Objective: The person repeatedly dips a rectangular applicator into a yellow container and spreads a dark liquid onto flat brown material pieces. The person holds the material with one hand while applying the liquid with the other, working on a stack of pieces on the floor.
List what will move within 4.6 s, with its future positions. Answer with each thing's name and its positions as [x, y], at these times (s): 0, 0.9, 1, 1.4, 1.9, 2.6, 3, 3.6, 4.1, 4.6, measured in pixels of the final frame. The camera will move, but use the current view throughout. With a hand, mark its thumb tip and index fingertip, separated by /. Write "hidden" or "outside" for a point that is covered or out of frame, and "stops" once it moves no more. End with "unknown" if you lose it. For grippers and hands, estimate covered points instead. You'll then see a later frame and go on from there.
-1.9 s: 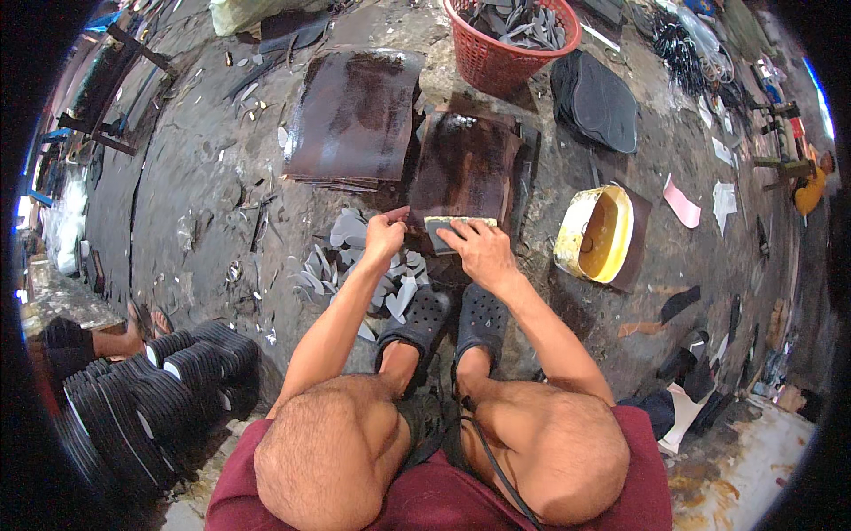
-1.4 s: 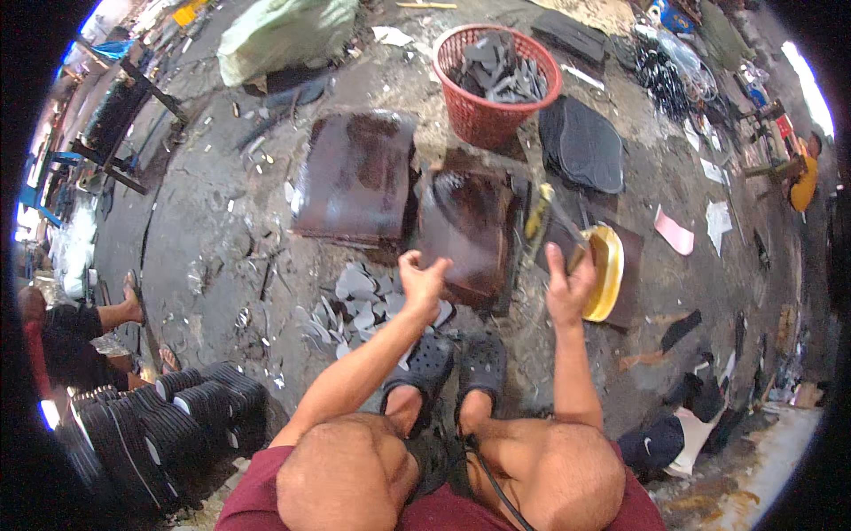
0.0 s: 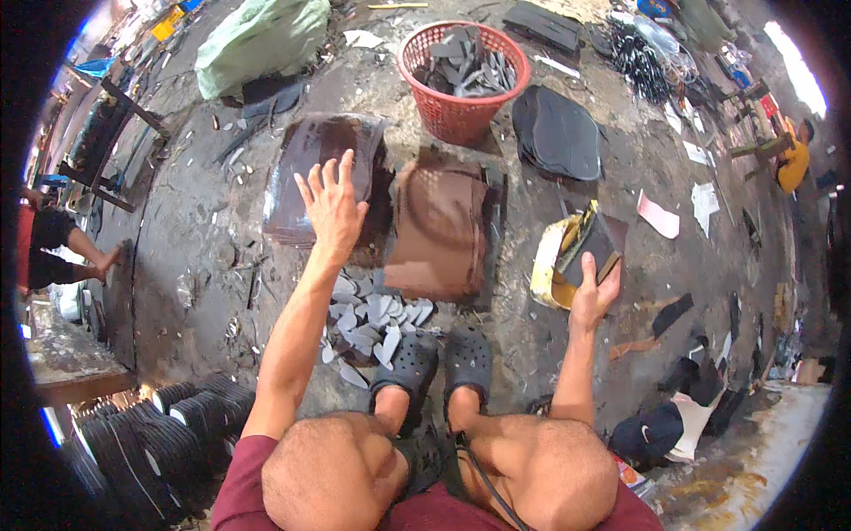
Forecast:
rectangular glue applicator: [593, 247] [612, 310] [607, 308] [543, 156] [455, 208] [440, 170] [405, 229] [408, 280] [471, 164] [422, 202]
left hand: [359, 205]/[349, 154] [414, 289]/[435, 259] [419, 290]/[438, 258] [419, 292]/[433, 268] [424, 295]/[440, 269] [435, 296]/[448, 267] [437, 290]/[448, 261] [470, 352]/[484, 335] [450, 294]/[465, 272] [446, 299]/[457, 281]
right hand: [590, 255]/[601, 242] [617, 313]/[621, 289] [622, 313]/[621, 291] [551, 169]/[558, 148] [463, 207]/[478, 188] [446, 178]/[438, 162] [425, 237]/[404, 230] [422, 289]/[408, 278] [478, 181]/[467, 158] [444, 197]/[425, 201]

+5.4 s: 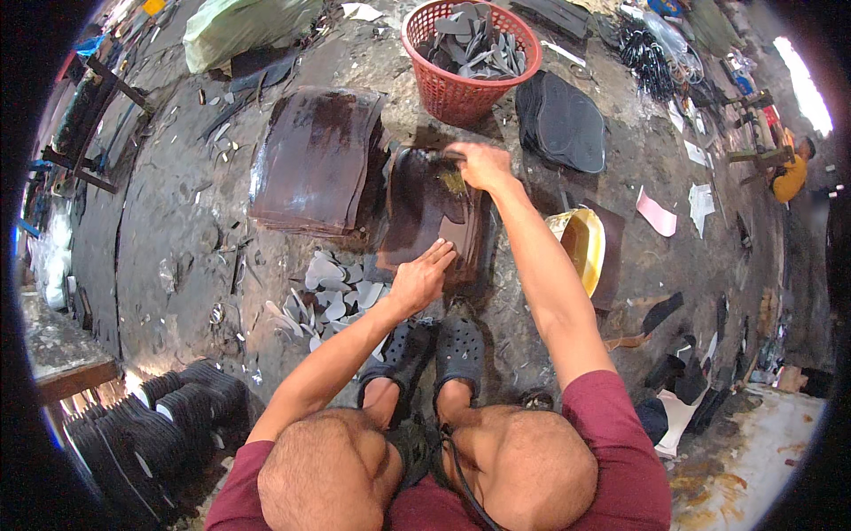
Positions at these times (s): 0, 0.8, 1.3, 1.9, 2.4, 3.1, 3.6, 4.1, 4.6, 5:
rectangular glue applicator: [452, 165] [426, 278] [522, 209] [536, 201] [442, 188] [386, 208] [410, 191] [379, 288] [425, 195] [449, 172]
brown material sheet: [429, 212] [428, 212] [432, 209] [313, 162] stops
left hand: [437, 274]/[450, 253] [381, 274]/[370, 255] [410, 232]/[392, 228] [285, 200]/[269, 182] [425, 286]/[435, 261] [420, 292]/[433, 266] [431, 289]/[445, 263] [459, 340]/[480, 325] [432, 286]/[446, 259] [426, 285]/[441, 261]
right hand: [459, 169]/[449, 150] [444, 286]/[424, 275] [518, 221]/[526, 199] [531, 212]/[538, 206] [438, 211]/[429, 189] [400, 211]/[384, 209] [426, 197]/[415, 184] [403, 283]/[388, 268] [451, 186]/[425, 180] [465, 177]/[448, 170]

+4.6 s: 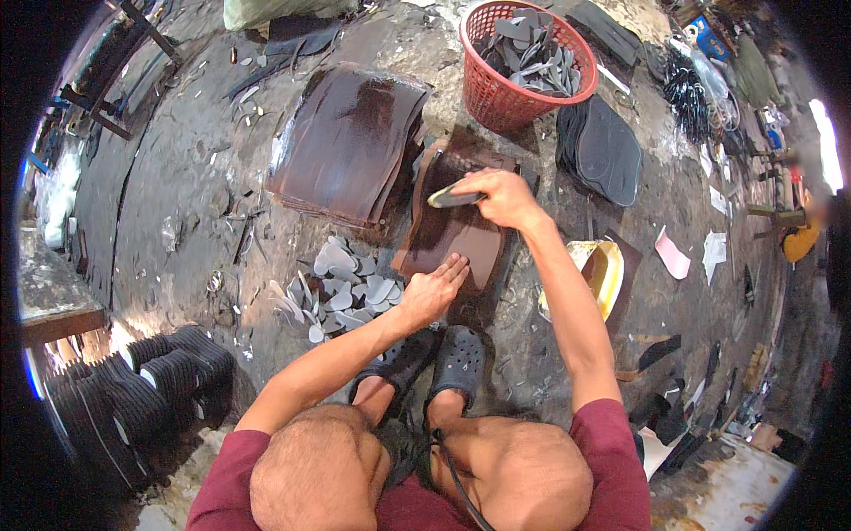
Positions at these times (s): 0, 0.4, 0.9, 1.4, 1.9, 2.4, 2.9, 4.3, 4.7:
rectangular glue applicator: [455, 198] [481, 177] [504, 225] [467, 263] [432, 211] [441, 244] [446, 288] [619, 280] [593, 277]
brown material sheet: [455, 223] [455, 223] [455, 223] [457, 221] [448, 223] [458, 214] [460, 220] [345, 141] [345, 141]
left hand: [444, 291]/[463, 266] [438, 289]/[458, 267] [434, 283]/[460, 259] [404, 269]/[402, 248] [402, 276]/[393, 250] [403, 277]/[394, 253] [396, 273]/[381, 252] [352, 222]/[340, 195] [422, 286]/[444, 262]
right hand: [483, 194]/[458, 182] [497, 185]/[481, 175] [512, 231]/[515, 212] [481, 276]/[474, 258] [464, 210]/[451, 189] [455, 255]/[442, 239] [448, 304]/[436, 286] [631, 285]/[647, 279] [590, 284]/[608, 271]

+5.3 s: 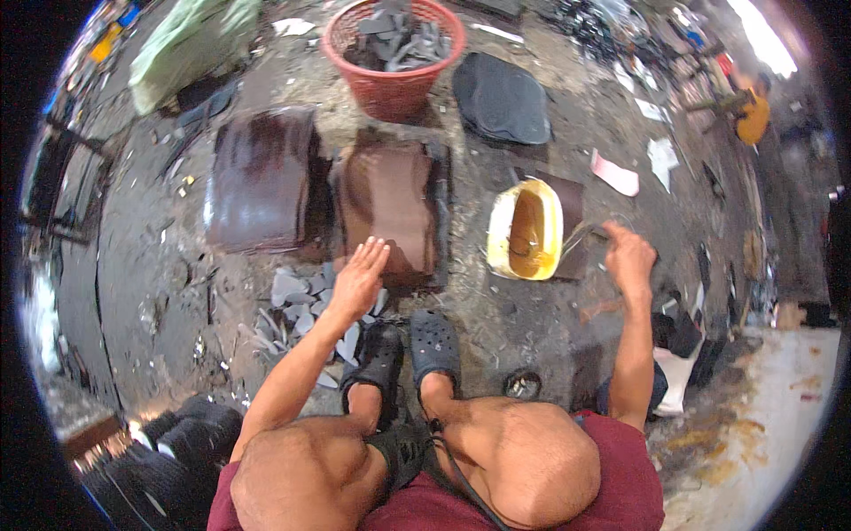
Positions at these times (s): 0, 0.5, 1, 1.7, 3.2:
rectangular glue applicator: [585, 236] [396, 185] [351, 154] [353, 223] [412, 164]
left hand: [371, 279]/[383, 248] [379, 289]/[389, 263] [387, 289]/[395, 264] [408, 301]/[417, 272] [399, 283]/[410, 258]
right hand: [599, 244]/[599, 223] [401, 175]/[411, 151] [367, 172]/[355, 159] [373, 225]/[358, 215] [430, 172]/[413, 161]

